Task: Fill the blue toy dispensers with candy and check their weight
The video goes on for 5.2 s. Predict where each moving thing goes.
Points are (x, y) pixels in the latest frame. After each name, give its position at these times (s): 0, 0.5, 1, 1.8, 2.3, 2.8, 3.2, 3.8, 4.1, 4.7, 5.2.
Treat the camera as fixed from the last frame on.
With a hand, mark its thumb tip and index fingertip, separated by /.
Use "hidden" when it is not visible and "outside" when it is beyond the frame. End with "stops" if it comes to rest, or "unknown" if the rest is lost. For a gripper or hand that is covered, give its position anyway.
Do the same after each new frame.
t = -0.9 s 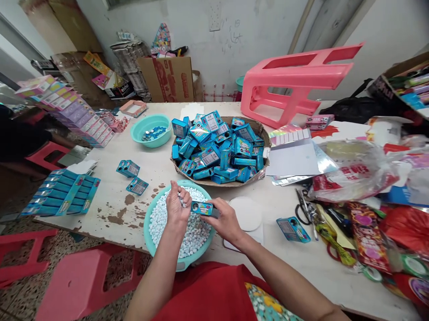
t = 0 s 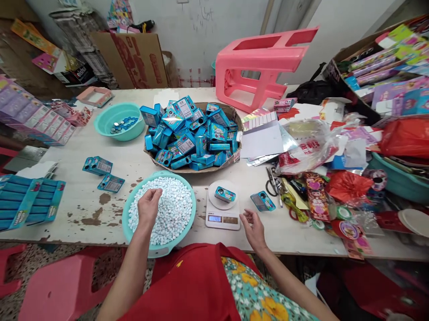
blue candy dispenser: (225, 194) (225, 194) (216, 191) (175, 195) (189, 188) (122, 170) (125, 177) stops
blue candy dispenser: (263, 202) (263, 202) (263, 202) (263, 202) (263, 202) (259, 200) (262, 200) (223, 192) (223, 192) (222, 193) (175, 204)
left hand: (161, 191)/(160, 193) (172, 191)/(172, 194) (158, 196)/(161, 200) (140, 187)/(145, 186) (149, 201)/(146, 182) (120, 174)/(109, 172) (127, 178)/(115, 174) (172, 194)/(169, 194) (154, 187)/(155, 190) (150, 184)/(150, 189) (143, 180)/(149, 188)
right hand: (242, 217)/(245, 212) (240, 243)/(243, 241) (210, 196)/(218, 191) (159, 205)/(162, 194) (173, 197)/(180, 187) (240, 199)/(263, 193) (256, 200)/(265, 198) (236, 198)/(243, 191) (246, 208)/(248, 205) (217, 196)/(224, 190) (166, 212)/(169, 200)

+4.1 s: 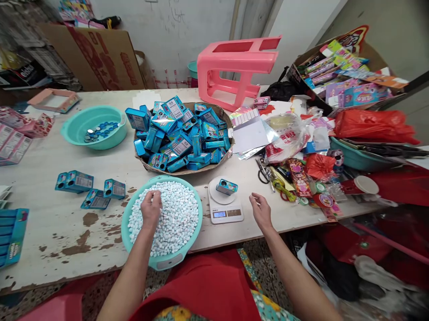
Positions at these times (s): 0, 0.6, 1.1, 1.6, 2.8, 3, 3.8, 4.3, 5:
blue candy dispenser: (227, 186) (226, 187) (187, 205) (202, 198) (224, 190) stops
blue candy dispenser: hidden hidden hidden hidden (198, 248) (196, 246) (165, 221) (166, 215) (163, 213)
left hand: (160, 192)/(161, 195) (154, 189)/(155, 195) (158, 183)/(163, 192) (163, 187)/(166, 192) (167, 202)/(163, 196) (175, 200)/(168, 198) unknown
right hand: (252, 197)/(252, 195) (225, 190)/(229, 184) (183, 215)/(184, 202) (202, 205)/(205, 195) (194, 246)/(197, 231) (192, 242)/(195, 230) (163, 228)/(161, 216) (161, 223)/(161, 211) (158, 221)/(160, 207)

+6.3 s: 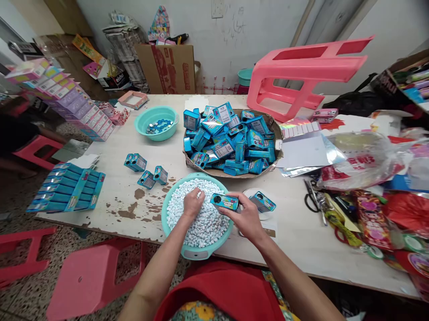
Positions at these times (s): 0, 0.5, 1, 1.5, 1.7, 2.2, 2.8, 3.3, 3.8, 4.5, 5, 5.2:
blue candy dispenser: (225, 202) (206, 204) (207, 202) (206, 199) (205, 201) (205, 200) (230, 209) (311, 233) (310, 234) (307, 237) (309, 224) (309, 224)
left hand: (203, 192)/(202, 195) (188, 182)/(189, 187) (189, 177)/(190, 185) (190, 174)/(191, 181) (189, 173)/(190, 180) (193, 173)/(192, 178) (190, 180)/(189, 183) (265, 192)/(266, 194) (269, 194)/(272, 195) (246, 249)/(243, 245) (247, 240)/(242, 243) (255, 241)/(253, 247)
right hand: (220, 208)/(225, 197) (202, 210)/(203, 200) (202, 207)/(204, 196) (201, 204)/(204, 193) (201, 205)/(205, 194) (202, 205)/(205, 194) (232, 214)/(237, 203) (322, 228)/(326, 224) (321, 229)/(325, 226) (313, 233)/(318, 227) (313, 222)/(323, 222) (309, 223)/(328, 221)

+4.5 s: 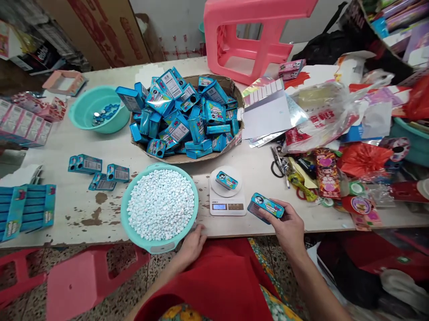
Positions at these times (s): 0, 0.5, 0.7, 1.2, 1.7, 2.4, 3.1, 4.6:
blue candy dispenser: (227, 180) (227, 180) (227, 180) (218, 181) (175, 192) (206, 181) (231, 179) (60, 211)
blue candy dispenser: (266, 208) (272, 192) stops
blue candy dispenser: hidden hidden hidden hidden hidden hidden (199, 140) (238, 203)
left hand: (207, 235)/(206, 231) (206, 227)/(203, 230) (206, 231)/(206, 236) (164, 193)/(170, 196) (145, 188)/(153, 187) (154, 174)/(160, 175) (204, 150)/(195, 144) (70, 209)/(59, 210)
right hand: (262, 210)/(270, 200) (269, 194)/(280, 190) (265, 196)/(283, 190) (211, 187)/(215, 179) (164, 205)/(161, 194) (204, 189)/(210, 179) (230, 188)/(242, 167) (236, 206)/(242, 196)

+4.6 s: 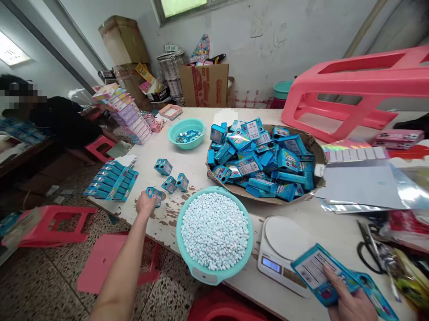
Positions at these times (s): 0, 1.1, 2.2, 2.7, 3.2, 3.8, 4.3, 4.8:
blue candy dispenser: (324, 274) (241, 232) (219, 223) (220, 219) (223, 218) (230, 223) (243, 223) (227, 219)
left hand: (158, 196)/(151, 193) (216, 208)/(213, 211) (203, 192)/(204, 200) (204, 190)/(205, 199) (207, 190)/(210, 197) (200, 187)/(204, 190) (226, 208)/(224, 206) (209, 196)/(207, 201)
right hand: (322, 276)/(329, 267) (237, 234)/(243, 225) (216, 227)/(217, 215) (217, 226)/(218, 214) (219, 224)/(220, 213) (225, 229)/(229, 216) (239, 230)/(245, 217) (225, 224)/(229, 213)

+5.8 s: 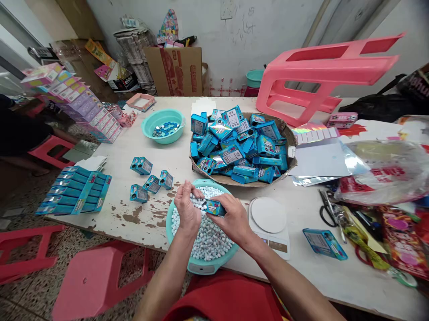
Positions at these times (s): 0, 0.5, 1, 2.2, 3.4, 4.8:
blue candy dispenser: (214, 208) (212, 206) (215, 205) (275, 213) stops
blue candy dispenser: hidden hidden hidden (261, 209) (219, 218) (219, 209)
left hand: (190, 180)/(195, 188) (191, 179)/(194, 188) (193, 177)/(195, 185) (236, 200)/(237, 185) (200, 190)/(203, 194) (203, 183)/(209, 186)
right hand: (209, 211)/(210, 199) (208, 211)/(208, 200) (216, 214)/(219, 200) (259, 208)/(265, 189) (215, 225)/(216, 212) (213, 214)/(214, 201)

